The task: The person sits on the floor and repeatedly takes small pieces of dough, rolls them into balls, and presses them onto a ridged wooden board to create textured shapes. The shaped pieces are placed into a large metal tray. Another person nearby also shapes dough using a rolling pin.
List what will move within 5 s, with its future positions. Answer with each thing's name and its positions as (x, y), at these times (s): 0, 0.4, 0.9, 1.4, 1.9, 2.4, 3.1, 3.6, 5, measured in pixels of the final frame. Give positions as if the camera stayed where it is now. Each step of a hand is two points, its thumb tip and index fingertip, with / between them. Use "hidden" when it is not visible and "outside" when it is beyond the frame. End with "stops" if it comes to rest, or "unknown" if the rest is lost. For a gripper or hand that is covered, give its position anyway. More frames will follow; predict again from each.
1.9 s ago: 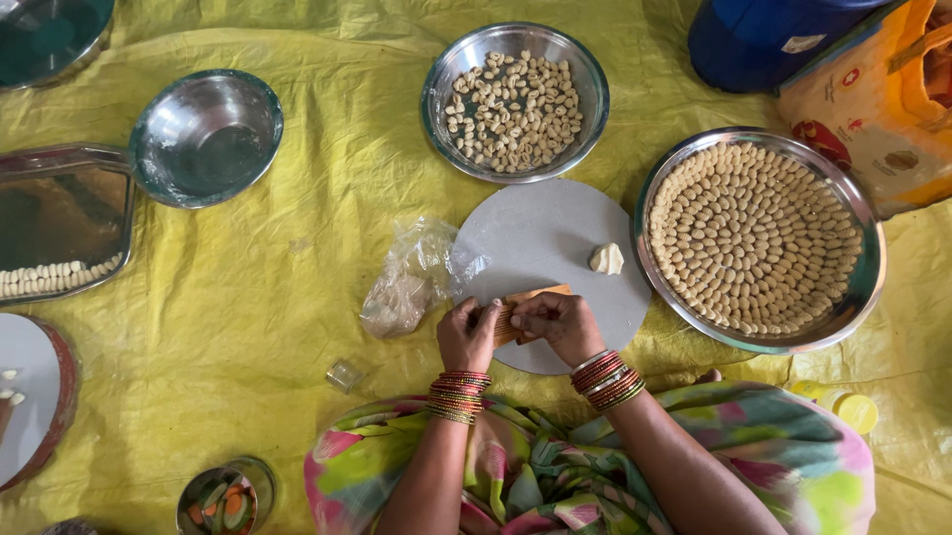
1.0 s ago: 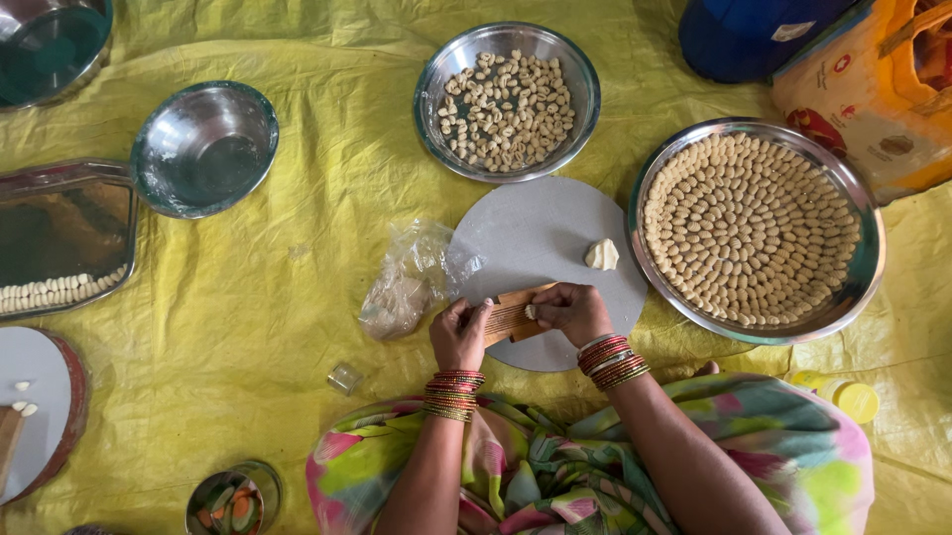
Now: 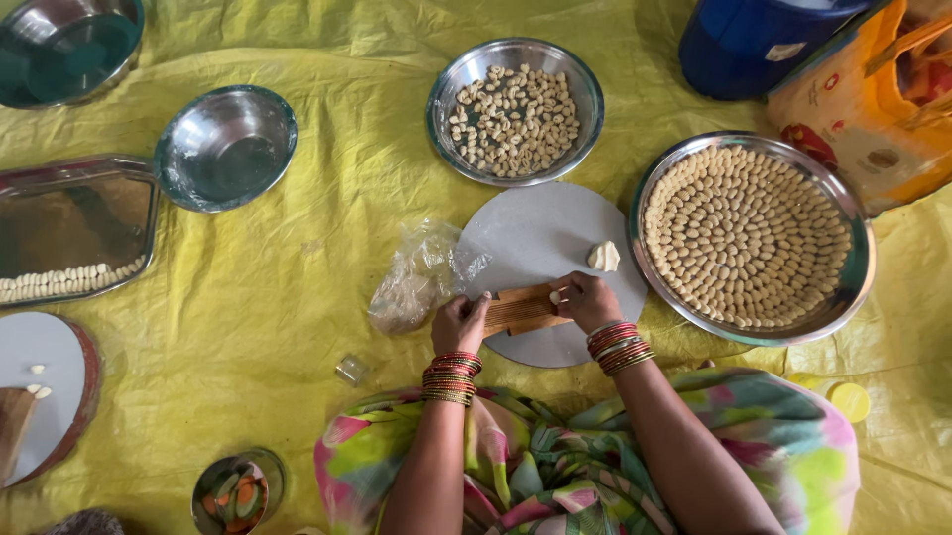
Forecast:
ridged wooden board: (522, 309) (543, 310) (551, 293) (534, 295) (534, 295) (534, 295) (539, 302) (537, 305) (522, 310)
small dough piece: hidden hidden hidden hidden hidden (522, 306) (561, 275) (557, 279) (561, 288)
left hand: (486, 295)/(476, 318) (498, 305)/(492, 324) (496, 286)/(513, 286) (526, 314)/(544, 319) (525, 311)/(541, 296) (524, 301)/(512, 274) (520, 312)/(521, 289) (496, 286)/(513, 298) (493, 315)/(469, 331)
right hand: (565, 289)/(556, 290) (568, 245)/(569, 231) (518, 354)/(515, 323) (530, 347)/(529, 327) (535, 329)/(527, 312) (530, 310)/(528, 302) (567, 278)/(564, 271) (559, 282)/(553, 274) (564, 285)/(560, 284)

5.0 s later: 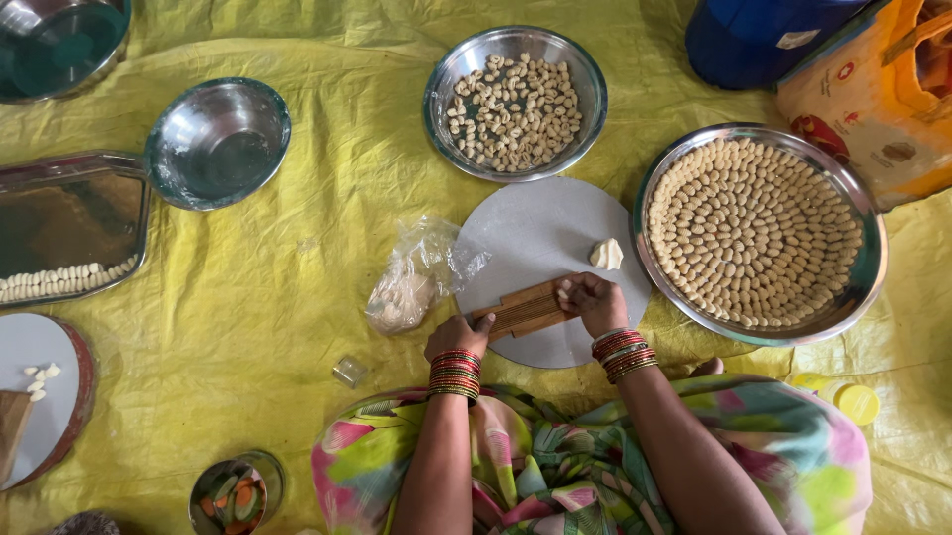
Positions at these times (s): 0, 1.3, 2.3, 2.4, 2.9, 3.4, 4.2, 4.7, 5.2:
ridged wooden board: (524, 309) (521, 300) (519, 302) (519, 302) (523, 303) (524, 303) (524, 301) (538, 295) (540, 284)
small dough piece: (564, 287) hidden (533, 300) (534, 300) (544, 300) (544, 298) (555, 298) hidden hidden
left hand: (494, 315)/(468, 330) (495, 290)/(495, 313) (493, 291)/(494, 314) (493, 291)/(494, 314) (492, 292)/(489, 314) (487, 292)/(485, 307) (486, 306)/(474, 314) (500, 311)/(502, 300) (515, 308)/(502, 268)
right hand: (567, 284)/(563, 282) (517, 304)/(517, 295) (539, 301)/(539, 292) (542, 300)/(541, 292) (557, 298)/(554, 291) (563, 294)/(556, 290) (552, 305)/(558, 291) (548, 312)/(545, 299) (528, 313)/(514, 288)

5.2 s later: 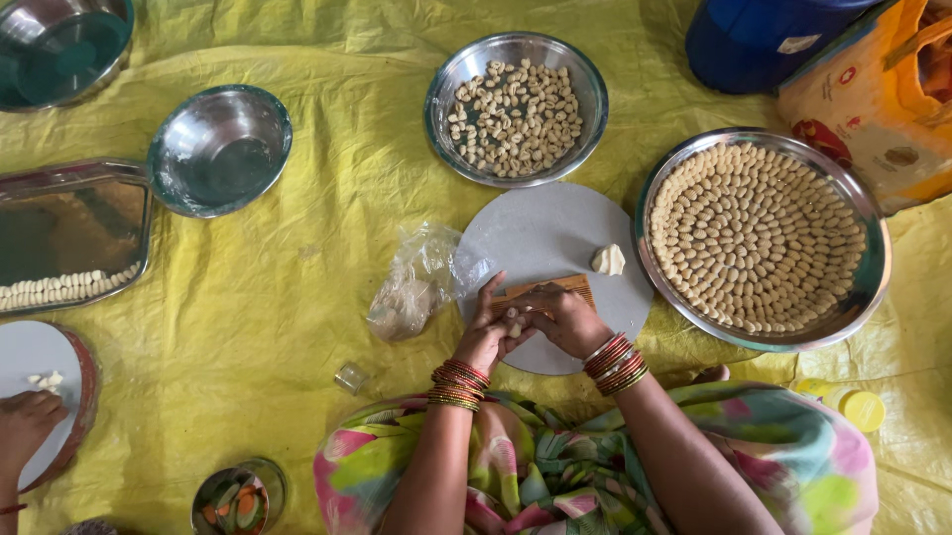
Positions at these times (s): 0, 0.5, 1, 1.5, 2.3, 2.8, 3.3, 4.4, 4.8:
ridged wooden board: (541, 293) (541, 293) (541, 293) (541, 293) (534, 307) (528, 307) (528, 308) (528, 310) (519, 311)
small dough piece: hidden (518, 323) (516, 320) (516, 310) (558, 273) (567, 279) (564, 284) hidden hidden
left hand: (515, 316)/(501, 275) (509, 306)/(512, 275) (514, 309)/(524, 292) (514, 307)/(509, 285) (475, 318)/(491, 303) (494, 323)/(458, 299) (492, 322)/(458, 302) (502, 295)/(501, 313) (499, 298)/(499, 305)
right hand: (527, 321)/(513, 296) (529, 325)/(516, 311) (530, 318)/(516, 306) (524, 318)/(524, 295) (574, 272)/(567, 270) (573, 270)/(565, 271) (567, 273)/(560, 282) (554, 286)/(548, 281) (524, 307)/(518, 298)

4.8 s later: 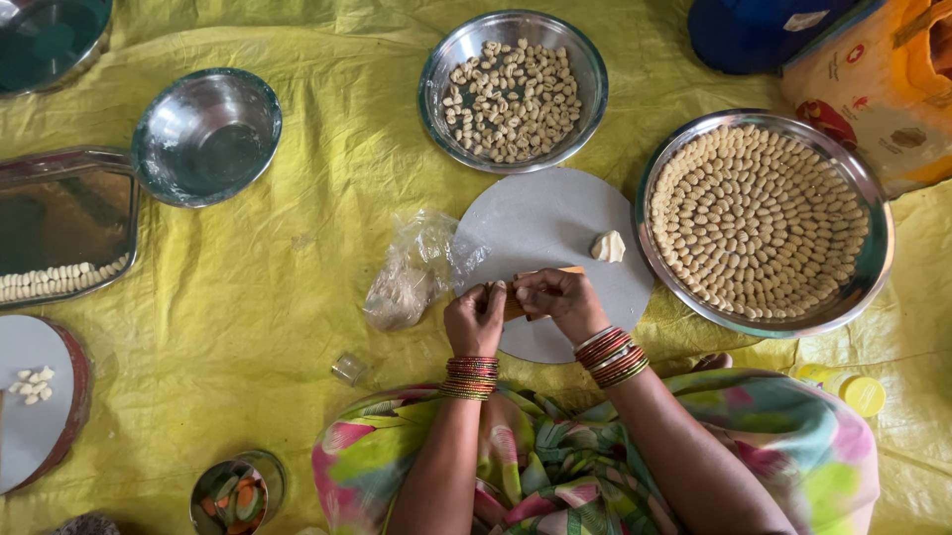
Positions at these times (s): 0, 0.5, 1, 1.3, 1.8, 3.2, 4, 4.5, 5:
ridged wooden board: (519, 299) (518, 298) (519, 297) (519, 296) (525, 295) (522, 294) (527, 281) stops
small dough piece: hidden hidden (526, 293) (534, 289) (545, 288) hidden hidden hidden hidden
left hand: (499, 285)/(499, 292) (497, 285)/(497, 289) (495, 282)/(498, 300) (494, 282)/(498, 299) (496, 281)/(499, 298) (476, 288)/(473, 285) (509, 300)/(503, 257) (514, 296)/(523, 269) (522, 299)/(518, 271)
right hand: (525, 294)/(518, 285) (520, 294)/(521, 284) (532, 292)/(534, 284) (538, 289)/(540, 284) (553, 286)/(552, 282) (560, 272)/(550, 256) (520, 315)/(504, 290) (531, 311)/(520, 299) (534, 296)/(526, 288)

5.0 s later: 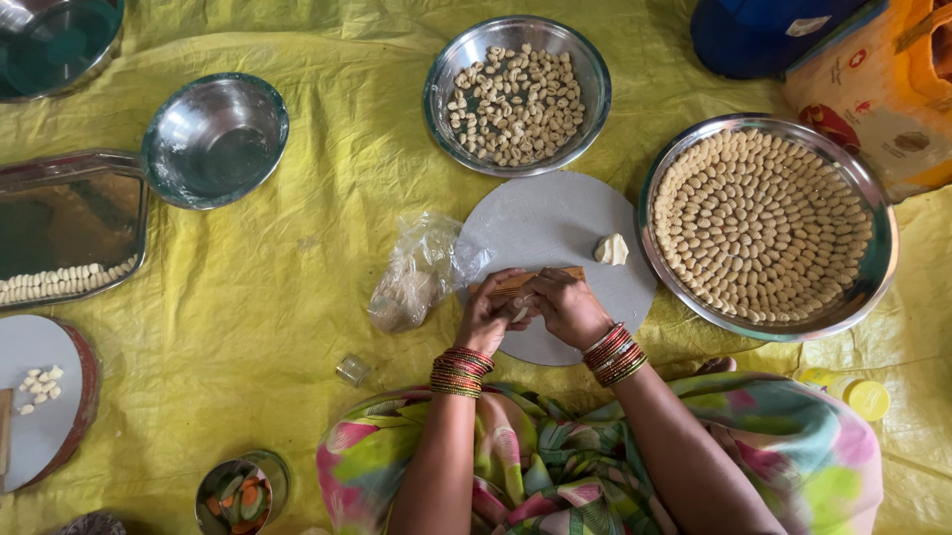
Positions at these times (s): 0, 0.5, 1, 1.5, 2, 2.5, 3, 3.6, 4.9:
ridged wooden board: (527, 281) (529, 292) (534, 293) (529, 293) (528, 295) (528, 294) (525, 296) stops
small dough piece: (521, 305) (559, 263) (564, 260) (566, 268) hidden hidden hidden (516, 304) (539, 294)
left hand: (521, 301)/(518, 273) (521, 313)/(517, 277) (483, 295)/(494, 287) (496, 320)/(469, 280) (489, 325)/(472, 288) (499, 291)/(480, 297) (501, 291)/(489, 307) (501, 292)/(489, 296) (496, 295)/(483, 296)
right hand: (533, 298)/(526, 290) (562, 266)/(564, 253) (566, 259)/(567, 260) (574, 252)/(568, 261) (568, 266)/(563, 267) (560, 271)/(553, 269) (519, 304)/(512, 296) (520, 305)/(522, 295) (550, 291)/(549, 289)

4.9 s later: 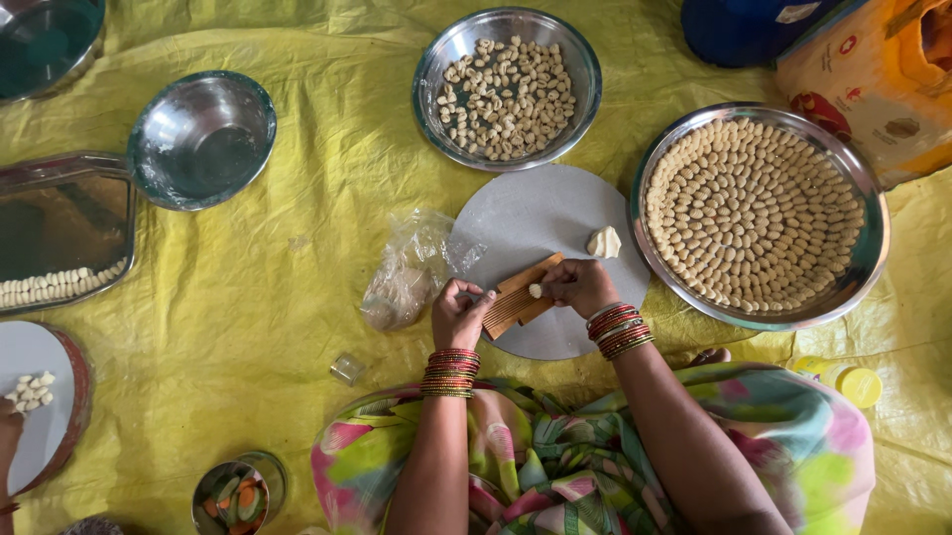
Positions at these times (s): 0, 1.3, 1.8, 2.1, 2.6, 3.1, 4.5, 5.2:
small dough piece: hidden hidden hidden hidden (508, 302) (552, 265) hidden hidden
left hand: (492, 292)/(479, 293) (497, 301)/(497, 272) (507, 300)/(503, 262) (510, 300)/(521, 280) (505, 298)/(507, 284) (493, 307)/(501, 280) (504, 317)/(469, 296) (489, 291)/(488, 310)
right hand: (547, 287)/(546, 284) (524, 284)/(515, 260) (515, 315)/(502, 295) (520, 311)/(507, 298) (522, 295)/(514, 284) (554, 264)/(550, 258) (558, 268)/(556, 263) (509, 294)/(504, 285)

